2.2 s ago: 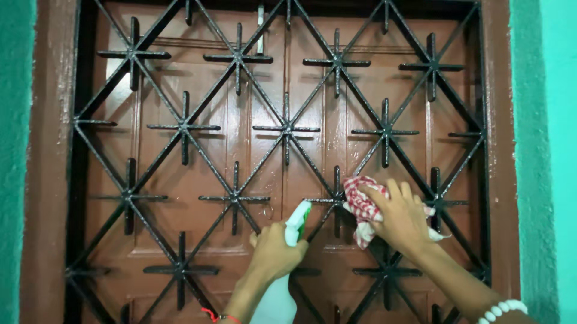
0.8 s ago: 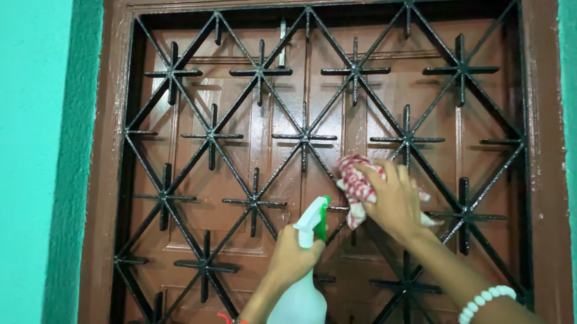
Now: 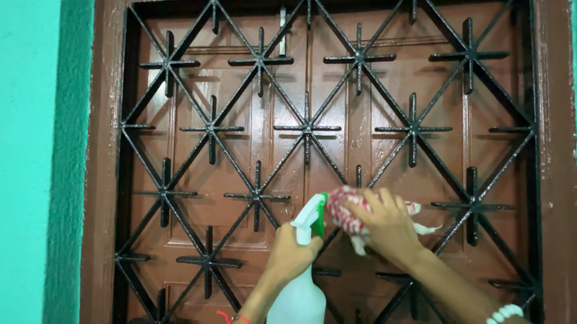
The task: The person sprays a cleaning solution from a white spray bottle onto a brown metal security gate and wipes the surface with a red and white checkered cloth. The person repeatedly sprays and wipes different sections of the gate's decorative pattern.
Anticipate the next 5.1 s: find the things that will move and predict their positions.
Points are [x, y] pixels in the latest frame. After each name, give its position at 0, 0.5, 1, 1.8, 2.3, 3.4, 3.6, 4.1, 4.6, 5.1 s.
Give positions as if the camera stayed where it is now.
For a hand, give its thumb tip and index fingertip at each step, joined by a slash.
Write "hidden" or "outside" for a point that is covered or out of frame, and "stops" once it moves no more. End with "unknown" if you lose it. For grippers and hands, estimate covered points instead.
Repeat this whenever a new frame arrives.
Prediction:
red and white checkered cloth: [357, 214] [358, 186] [373, 174] [364, 204] [376, 179] [373, 208] [372, 180] [375, 178] [361, 226] [358, 216]
left hand: [317, 239]/[319, 227] [314, 240]/[314, 234] [310, 236]/[308, 227] [311, 231]/[311, 223] [311, 233]/[305, 227] [311, 234]/[315, 227] stops
right hand: [362, 233]/[344, 201] [358, 205]/[352, 169] [371, 196]/[369, 160] [369, 220]/[355, 186] [377, 198]/[370, 162] [388, 216]/[362, 190] [375, 198]/[368, 162] [375, 194]/[371, 161] [377, 240]/[343, 213] [367, 237]/[350, 207]

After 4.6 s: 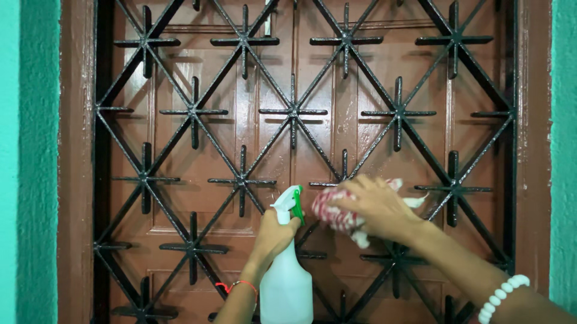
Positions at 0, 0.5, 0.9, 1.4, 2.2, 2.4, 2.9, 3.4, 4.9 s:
red and white checkered cloth: [345, 210] [343, 200] [367, 156] [343, 211] [353, 167] [349, 180] [347, 190] [347, 233] [356, 215]
right hand: [361, 224]/[328, 197] [352, 220]/[335, 191] [365, 175]/[365, 140] [359, 228]/[330, 200] [363, 186]/[348, 155] [348, 194]/[340, 160] [364, 196]/[339, 179] [362, 243]/[329, 230] [366, 218]/[343, 203]

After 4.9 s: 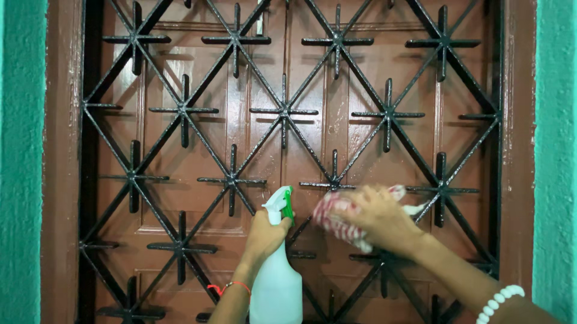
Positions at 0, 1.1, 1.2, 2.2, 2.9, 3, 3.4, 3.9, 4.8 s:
white spray bottle with green trigger: [277, 261] [276, 260] [277, 259] [277, 262] [278, 261] [278, 261] [279, 260] [279, 261] [406, 264]
red and white checkered cloth: [346, 216] [334, 184] [329, 207] [334, 220] [334, 219] [336, 196] [329, 206] [335, 193] [449, 203]
left hand: [289, 219]/[292, 213] [288, 219]/[290, 212] [288, 219]/[290, 213] [289, 218]/[289, 211] [289, 217]/[289, 211] [289, 217]/[289, 212] [289, 219]/[288, 213] [292, 223]/[285, 218] [425, 228]/[416, 222]
right hand: [356, 219]/[333, 204] [330, 208]/[326, 173] [328, 229]/[315, 194] [338, 240]/[319, 203] [343, 236]/[318, 205] [344, 215]/[327, 185] [340, 226]/[322, 192] [344, 217]/[330, 183] [451, 216]/[433, 183]

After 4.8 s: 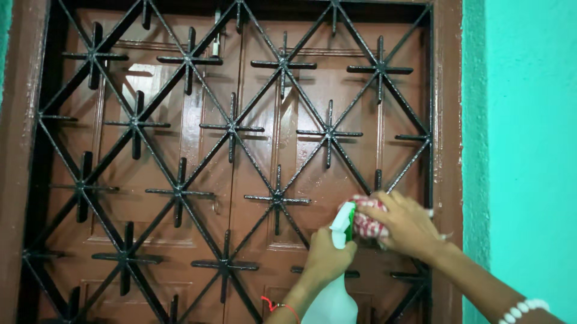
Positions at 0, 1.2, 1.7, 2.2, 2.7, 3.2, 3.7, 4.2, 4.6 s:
white spray bottle with green trigger: [333, 276] [347, 279] [316, 276] [317, 269] stops
red and white checkered cloth: [375, 219] [418, 191] [381, 254] [377, 254] [373, 233] [387, 199] [377, 222] [377, 258] [386, 201]
left hand: [351, 242]/[346, 236] [363, 246]/[361, 242] [331, 238]/[323, 232] [323, 231]/[325, 224] stops
right hand: [378, 230]/[361, 199] [412, 207]/[418, 172] [393, 265]/[368, 237] [390, 272]/[365, 238] [384, 254]/[368, 222] [374, 222]/[387, 180] [383, 237]/[379, 211] [382, 278]/[361, 246] [379, 218]/[383, 188]

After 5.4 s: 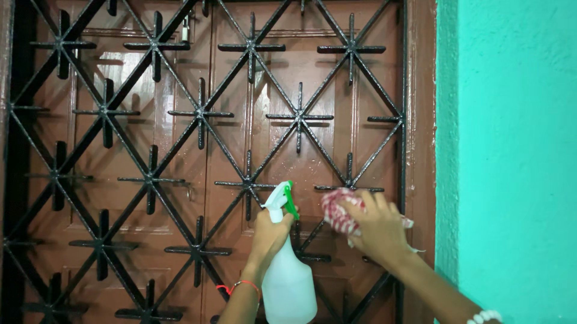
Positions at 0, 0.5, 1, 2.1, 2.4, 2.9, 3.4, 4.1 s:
red and white checkered cloth: [348, 212] [348, 193] [366, 173] [347, 189] [343, 197] [359, 179] [364, 172] [366, 167]
right hand: [350, 237]/[341, 199] [344, 216]/[344, 183] [359, 193]/[363, 160] [354, 212]/[347, 181] [343, 221]/[337, 188] [354, 196]/[357, 166] [360, 189]/[364, 161] [358, 186]/[366, 155]

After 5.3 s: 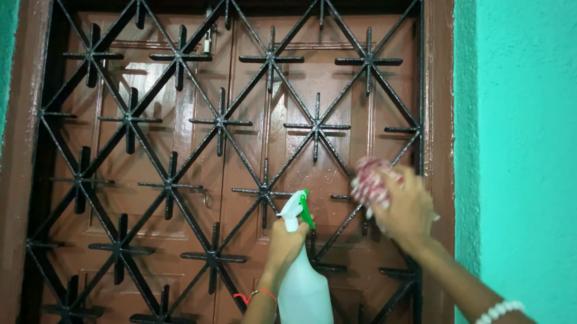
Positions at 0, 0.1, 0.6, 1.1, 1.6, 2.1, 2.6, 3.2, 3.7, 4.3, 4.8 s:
red and white checkered cloth: [376, 184] [376, 186] [369, 183] [355, 239] [354, 238] [366, 197] [378, 185] [374, 190] [362, 217] [363, 234] [355, 241]
right hand: [371, 209]/[374, 178] [369, 208]/[372, 178] [366, 213]/[364, 177] [366, 258]/[345, 225] [367, 258]/[344, 227] [364, 221]/[362, 188] [372, 207]/[375, 173] [368, 211]/[372, 179] [372, 238]/[359, 207] [372, 253]/[354, 222] [362, 263]/[342, 229]

